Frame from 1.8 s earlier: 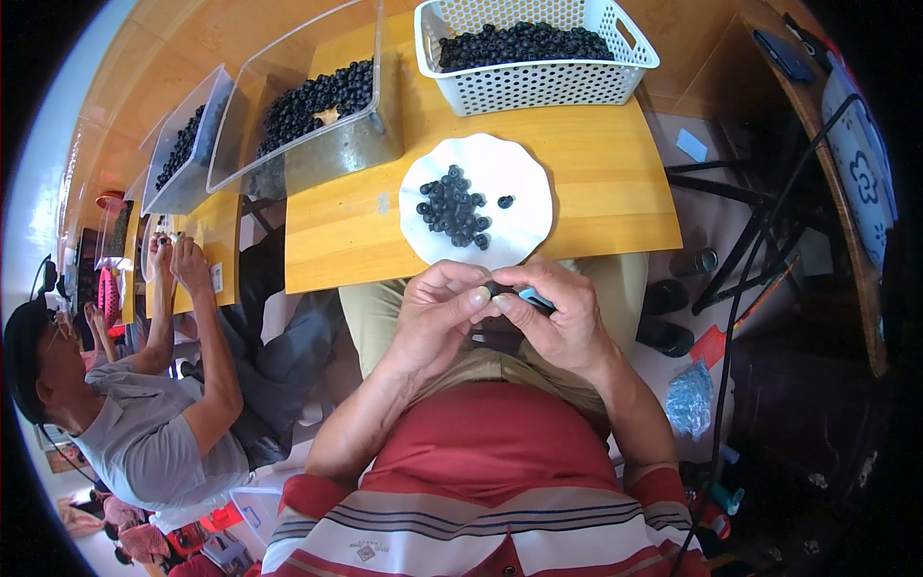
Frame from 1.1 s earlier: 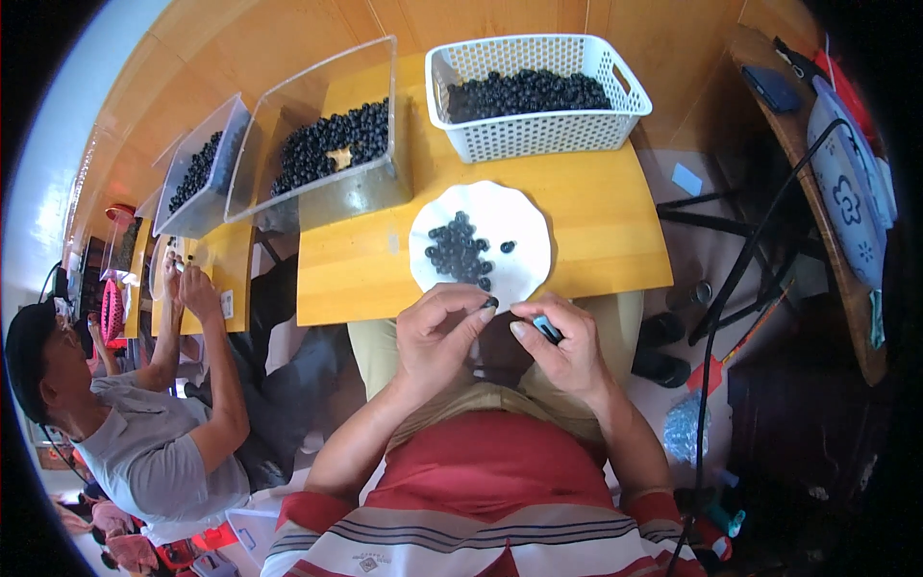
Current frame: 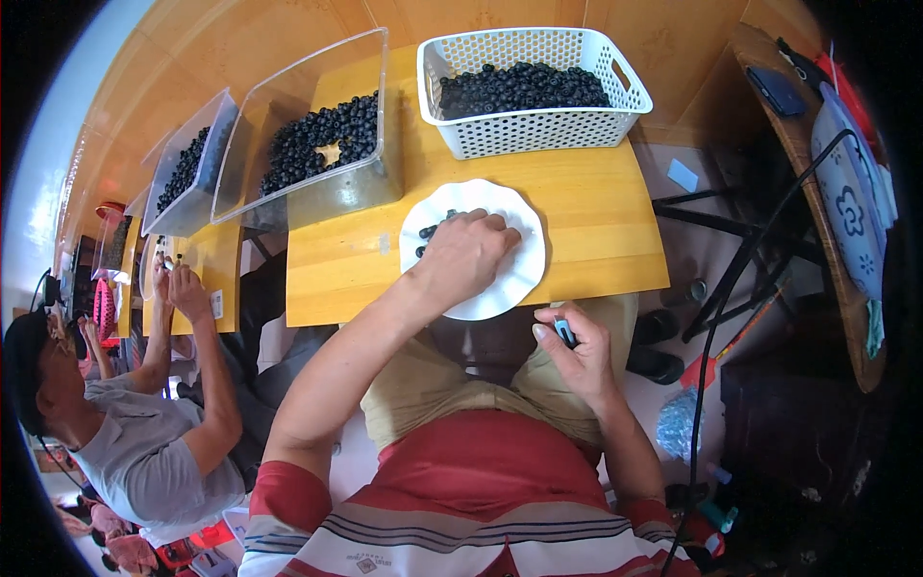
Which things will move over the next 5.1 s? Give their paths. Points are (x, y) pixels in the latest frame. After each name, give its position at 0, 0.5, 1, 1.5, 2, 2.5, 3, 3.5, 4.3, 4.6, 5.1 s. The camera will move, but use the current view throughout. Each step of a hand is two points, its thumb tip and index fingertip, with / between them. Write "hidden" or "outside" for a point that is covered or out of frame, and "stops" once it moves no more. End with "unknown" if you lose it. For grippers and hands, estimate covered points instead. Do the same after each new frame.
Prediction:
small blue-handled knife: (564, 330) (563, 326) (548, 305) (522, 312) (517, 319) (515, 323) (513, 329) (509, 335) (506, 336) (507, 337) (530, 351)
small black fruit: (497, 251) (493, 257) (477, 275) (486, 293) (487, 302) (487, 311) (486, 316) (482, 326) (478, 324) (478, 327) (489, 339)
left hand: (500, 253)/(507, 243) (488, 262)/(486, 250) (461, 278)/(468, 261) (468, 293)/(475, 282) (472, 305)/(475, 297) (472, 315)/(476, 307) (470, 319)/(474, 313) (469, 327)/(470, 323) (461, 323)/(467, 323) (461, 326)/(468, 325) (473, 334)/(481, 331)
right hand: (538, 327)/(539, 316) (536, 325)/(539, 313) (538, 310)/(534, 289) (508, 320)/(515, 292) (502, 329)/(509, 300) (501, 333)/(507, 307) (498, 343)/(504, 313) (495, 349)/(501, 320) (491, 351)/(497, 322) stops

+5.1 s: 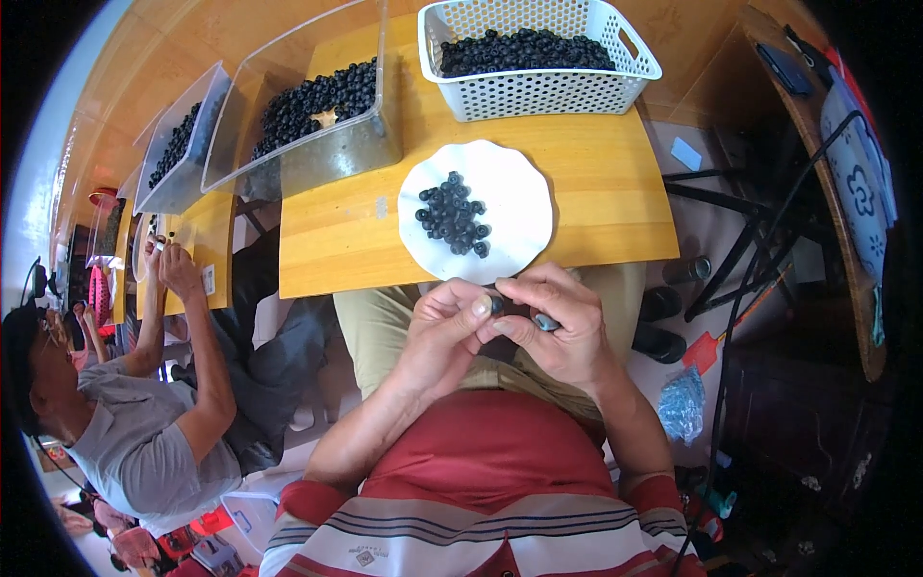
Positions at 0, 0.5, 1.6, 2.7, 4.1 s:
small blue-handled knife: (539, 319) (560, 255) (583, 230) (565, 257) (501, 282)
small black fruit: (495, 306) (526, 233) hidden hidden hidden
small black fruit: (480, 250) (480, 250) hidden hidden (456, 272)
left hand: (477, 301)/(486, 297) (484, 309)/(477, 294) (483, 291)/(493, 262) (480, 299)/(491, 280) (445, 279)/(453, 262)
right hand: (497, 324)/(503, 286) (525, 247)/(530, 223) (549, 218)/(552, 204) (535, 243)/(537, 232) (495, 296)/(497, 264)

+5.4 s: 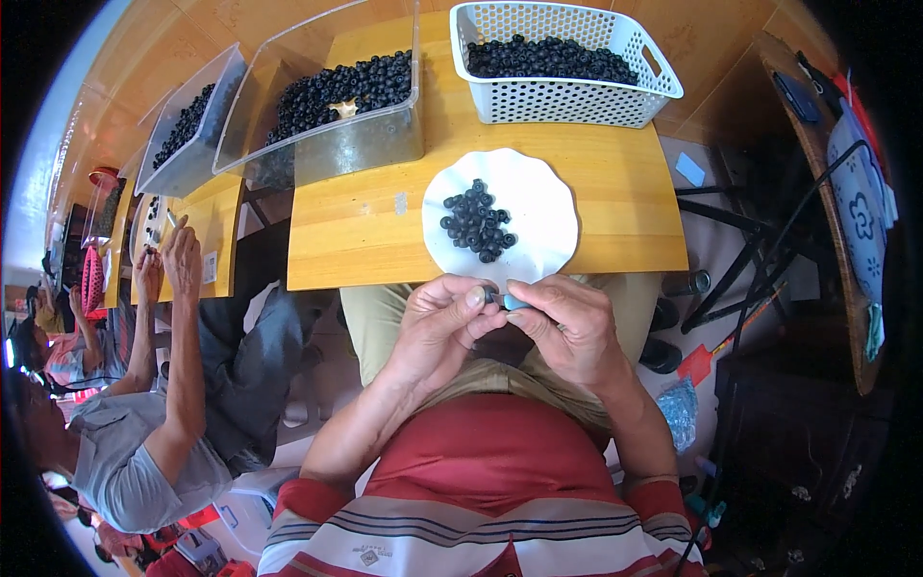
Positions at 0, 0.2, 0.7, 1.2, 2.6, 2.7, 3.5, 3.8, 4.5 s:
small blue-handled knife: (516, 301) (516, 304) (512, 309) (511, 307) (529, 325) (533, 322) (634, 203) (624, 240) (563, 263)
left hand: (470, 292)/(480, 287) (471, 294)/(479, 288) (468, 300)/(479, 293) (464, 297)/(472, 296) (481, 305)/(488, 300) (482, 304)/(488, 299) (509, 254)/(513, 246) (510, 249)/(524, 238) (489, 247)/(497, 227)
right hand: (509, 318)/(512, 285) (511, 319)/(513, 287) (510, 317)/(513, 286) (507, 325)/(510, 291) (499, 322)/(501, 287) (500, 318)/(502, 284) (609, 186)/(615, 173) (599, 224)/(601, 211) (546, 265)/(554, 246)

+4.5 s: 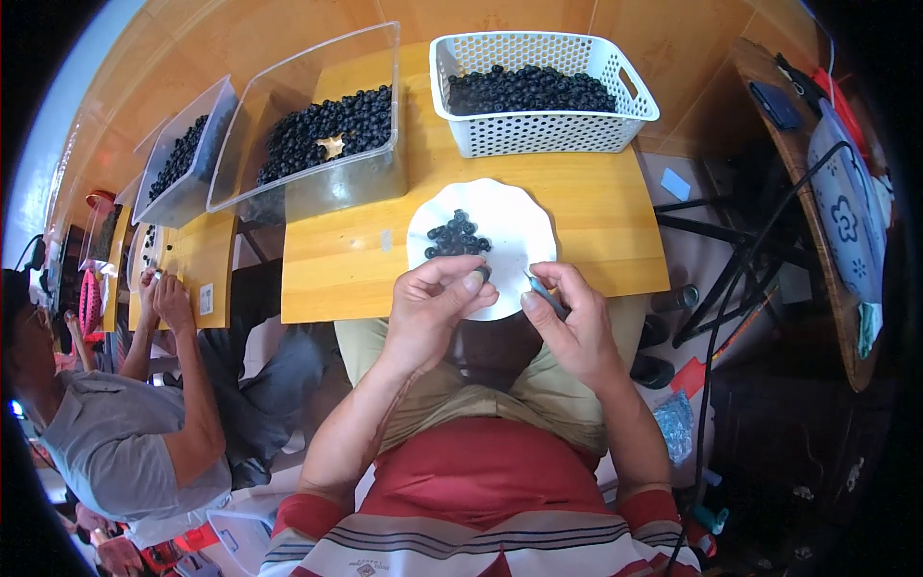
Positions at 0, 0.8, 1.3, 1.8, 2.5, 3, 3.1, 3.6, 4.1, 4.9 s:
small blue-handled knife: (542, 291) (506, 314) (503, 319) (502, 324) (503, 323) (498, 328) (499, 326) (504, 345) (591, 128) (558, 270)
small black fruit: (482, 273) (470, 298) (472, 308) (471, 315) (459, 329) (460, 332) (459, 330) (474, 331) hidden hidden
left hand: (470, 280)/(477, 260) (451, 297)/(463, 285) (451, 306)/(465, 292) (453, 310)/(466, 306) (442, 323)/(450, 326) (442, 326)/(451, 327) (442, 325)/(452, 326) (459, 325)/(466, 323) (456, 321)/(452, 313) (484, 307)/(479, 287)
right hand: (525, 295)/(533, 275) (494, 324)/(502, 297) (491, 332)/(504, 304) (491, 339)/(503, 310) (494, 335)/(499, 309) (485, 348)/(495, 318) (488, 341)/(497, 314) (475, 351)/(472, 314) (565, 124)/(580, 99) (529, 262)/(532, 252)

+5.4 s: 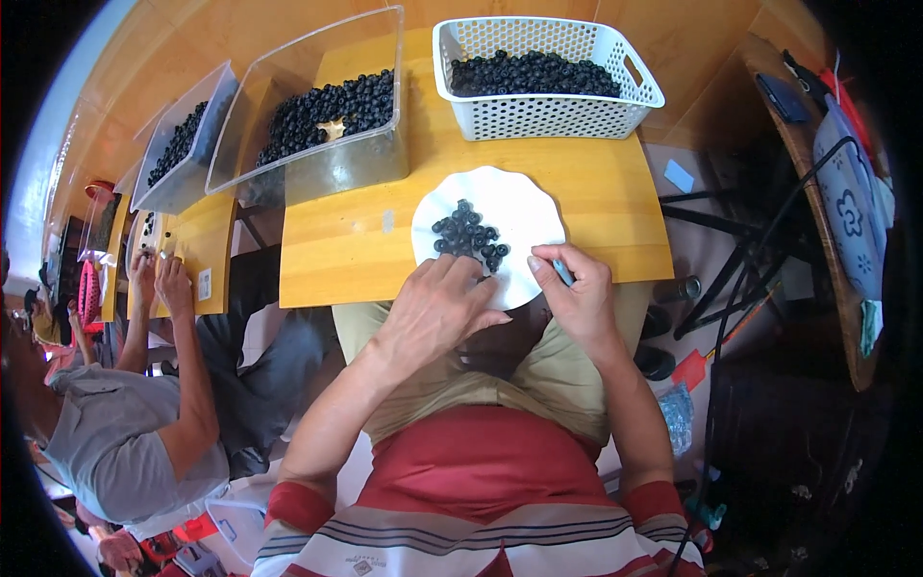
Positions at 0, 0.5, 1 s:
small blue-handled knife: (561, 270) (558, 282) (557, 288)
left hand: (500, 320)/(491, 283) (485, 323)/(488, 307) (487, 313)/(500, 294)

